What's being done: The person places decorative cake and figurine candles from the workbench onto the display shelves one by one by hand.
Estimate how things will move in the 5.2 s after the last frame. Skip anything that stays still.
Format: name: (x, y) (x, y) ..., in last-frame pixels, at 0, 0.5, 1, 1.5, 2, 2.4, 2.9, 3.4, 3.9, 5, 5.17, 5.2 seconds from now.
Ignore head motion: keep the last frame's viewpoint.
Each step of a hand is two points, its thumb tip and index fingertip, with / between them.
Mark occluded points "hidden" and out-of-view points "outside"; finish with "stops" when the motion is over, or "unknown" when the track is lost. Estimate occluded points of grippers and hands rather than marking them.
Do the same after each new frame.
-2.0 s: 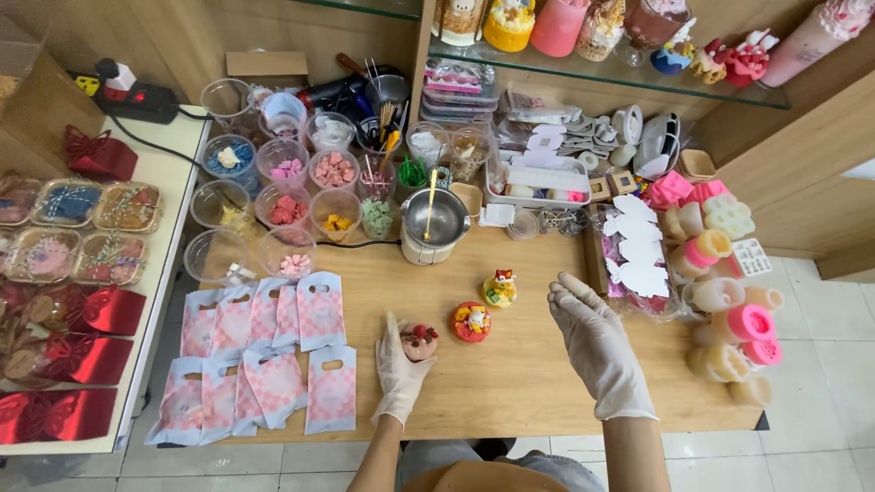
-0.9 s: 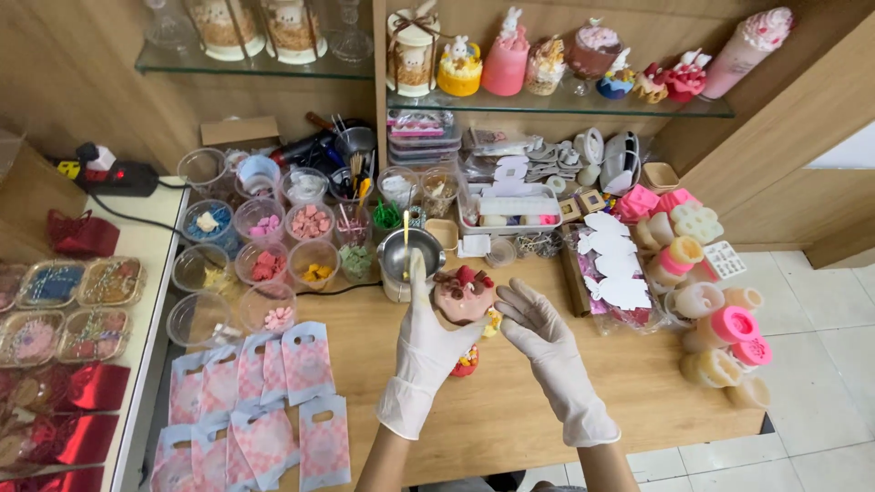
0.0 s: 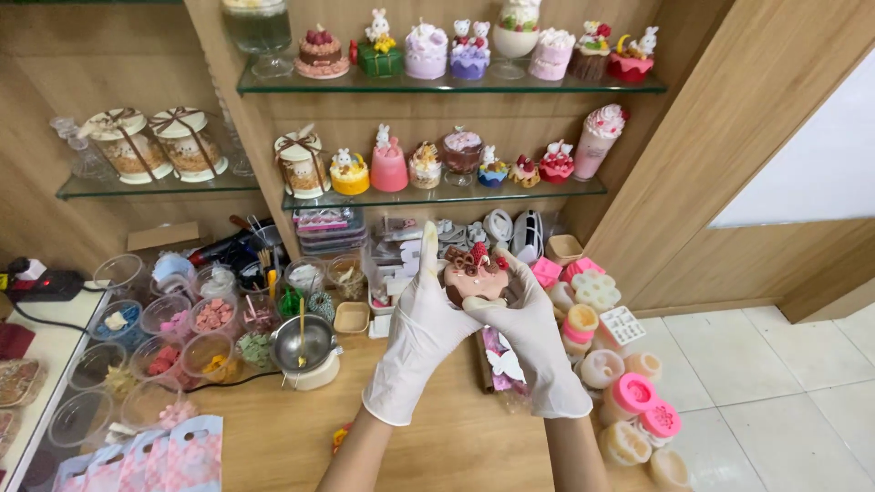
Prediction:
pink-iced chocolate berry cake candle: (476, 276) (623, 115) outside outside outside outside outside outside outside outside stops
left hand: (497, 308)/(420, 223) (637, 146)/(565, 34) (600, 1)/outside outside outside outside outside outside outside outside outside outside
right hand: (471, 304)/(496, 251) (616, 146)/(636, 71) outside outside outside outside outside outside outside outside outside outside

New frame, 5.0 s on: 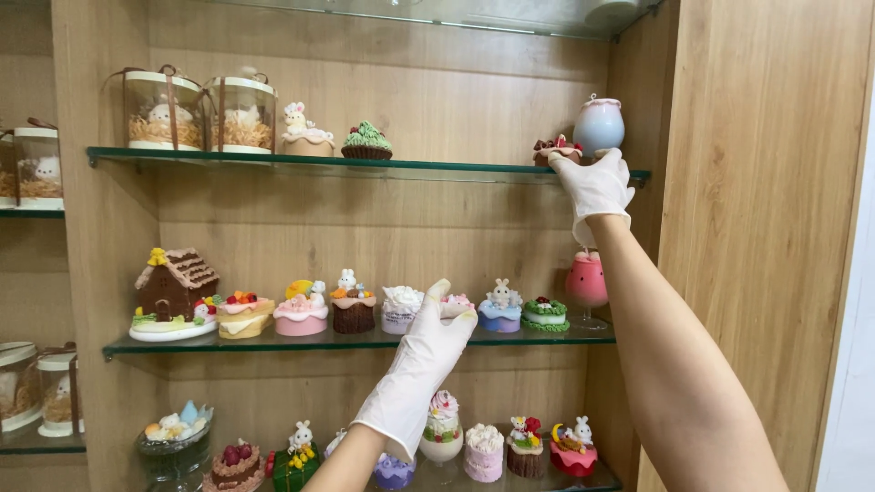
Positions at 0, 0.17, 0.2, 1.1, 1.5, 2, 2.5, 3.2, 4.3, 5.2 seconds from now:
left hand: (471, 315)/(443, 282) (460, 320)/(434, 288) (457, 321)/(433, 288) outside outside outside outside outside outside outside
right hand: (549, 156)/(601, 151) (566, 156)/(610, 154) (571, 156)/(613, 155) outside outside outside outside outside outside outside

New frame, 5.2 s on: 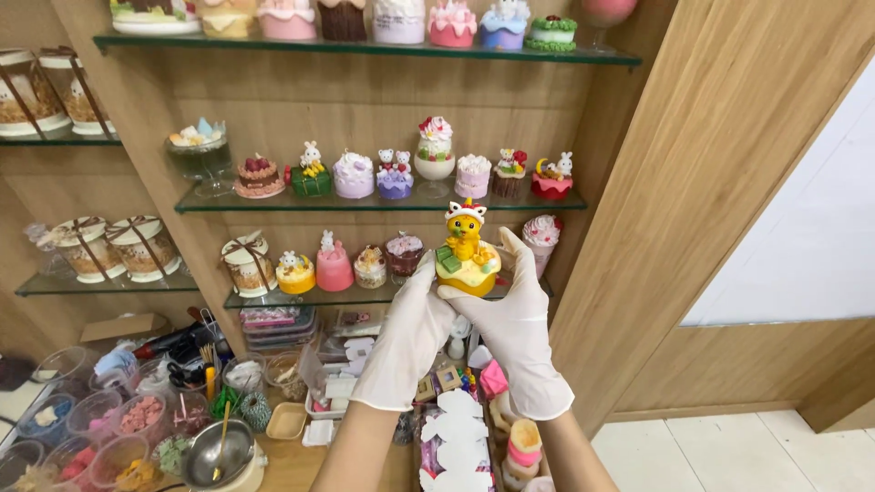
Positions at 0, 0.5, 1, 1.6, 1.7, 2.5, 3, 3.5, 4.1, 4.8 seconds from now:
yellow figurine cake candle: (466, 254) (445, 161) (432, 100) (435, 16) outside outside outside outside outside outside
left hand: (429, 255)/(460, 251) (407, 164)/(431, 149) (400, 103)/(430, 102) (401, 35)/(425, 32) (401, 10)/(426, 8) outside outside outside outside (368, 7)/(397, 8)
right hand: (444, 291)/(505, 231) (414, 194)/(483, 133) (402, 126)/(465, 72) (401, 41)/outside (404, 0)/outside outside outside outside outside outside

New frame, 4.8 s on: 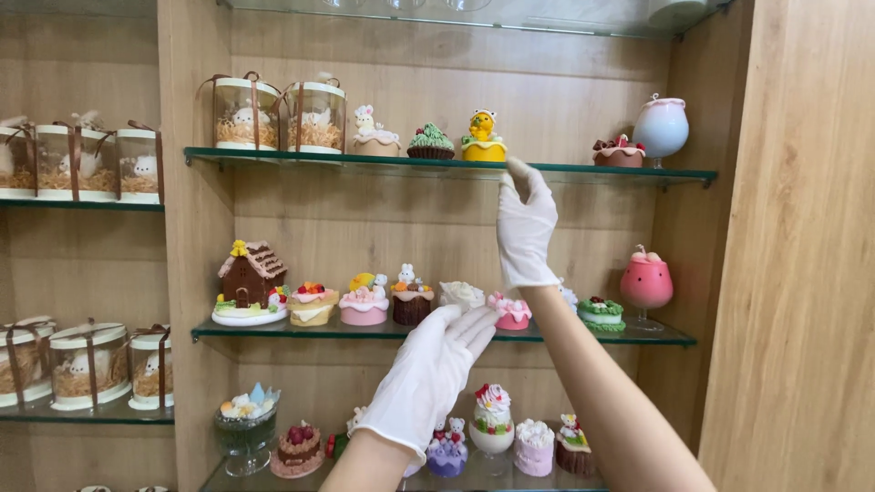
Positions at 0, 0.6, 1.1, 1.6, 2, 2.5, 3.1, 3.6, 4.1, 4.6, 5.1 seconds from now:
left hand: (456, 310)/(482, 305) (422, 444)/(442, 408) outside outside outside outside outside outside outside outside outside
right hand: (503, 177)/(512, 159) (590, 378)/(586, 356) outside outside outside outside outside outside outside outside outside

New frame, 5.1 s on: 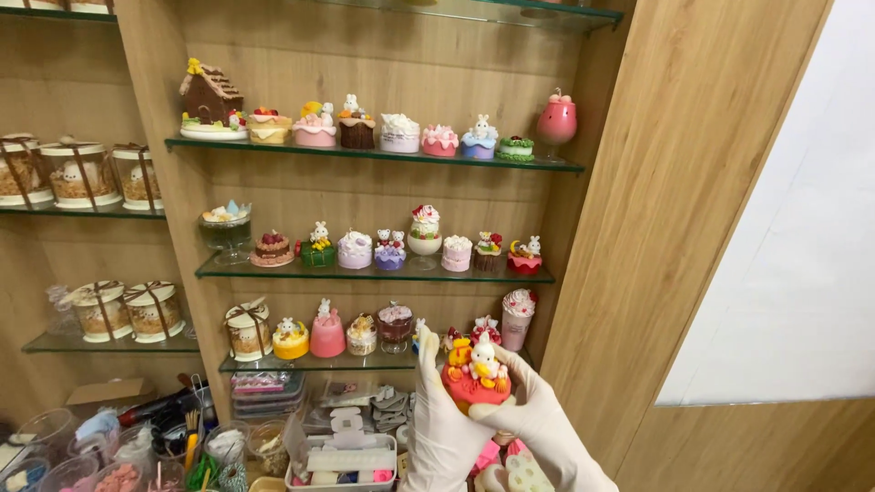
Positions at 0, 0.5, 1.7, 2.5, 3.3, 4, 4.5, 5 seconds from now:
red-iced bunny cake candle: (476, 377) (450, 349) outside (436, 478) (493, 489) outside (587, 418) (521, 174)
left hand: (509, 399)/(411, 334) (487, 379)/(395, 322) outside outside/(398, 461) outside/(454, 463) outside/(547, 478) (599, 476)/(543, 390) (513, 264)/(476, 231)
right hand: (476, 411)/(485, 350) (448, 388)/(456, 312) outside outside/(432, 439) outside/(496, 456) outside/(602, 482) (570, 441)/(600, 393) (505, 196)/(528, 162)

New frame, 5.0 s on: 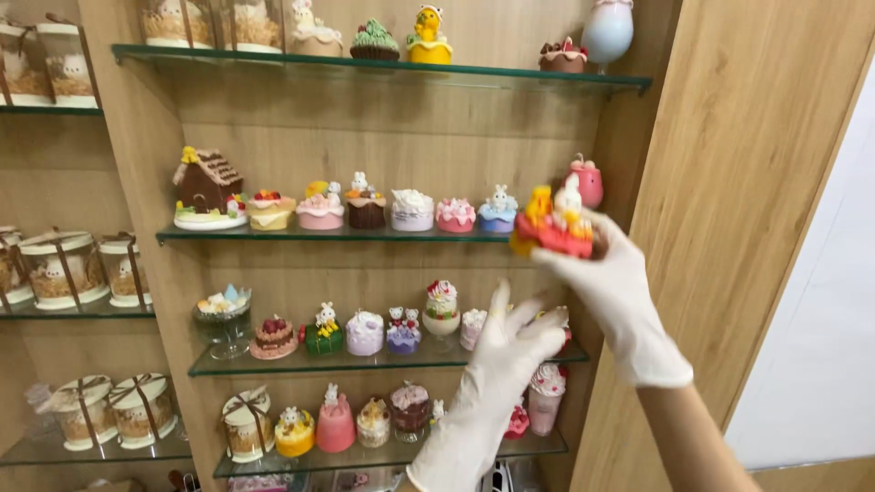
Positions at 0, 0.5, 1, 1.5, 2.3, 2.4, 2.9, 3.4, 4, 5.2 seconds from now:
red-iced bunny cake candle: (554, 225) (501, 31) (505, 32) (498, 34) (499, 35) (502, 38) (512, 47) stops
left hand: (551, 336)/(500, 290) (506, 213)/(463, 163) (492, 264)/(462, 213) (496, 275)/(468, 219) (489, 281)/(462, 229) (487, 284)/(460, 231) (471, 287)/(444, 236) (442, 284)/(408, 239) (441, 291)/(408, 245) (421, 303)/(387, 259)
right hand: (539, 255)/(562, 211) (479, 56)/(510, 34) (490, 51)/(521, 41) (479, 47)/(516, 41) (479, 50)/(514, 45) (482, 51)/(524, 40) (432, 35)/(467, 7) (420, 48)/(444, 33) (421, 54)/(455, 46) (363, 50)/(407, 22)

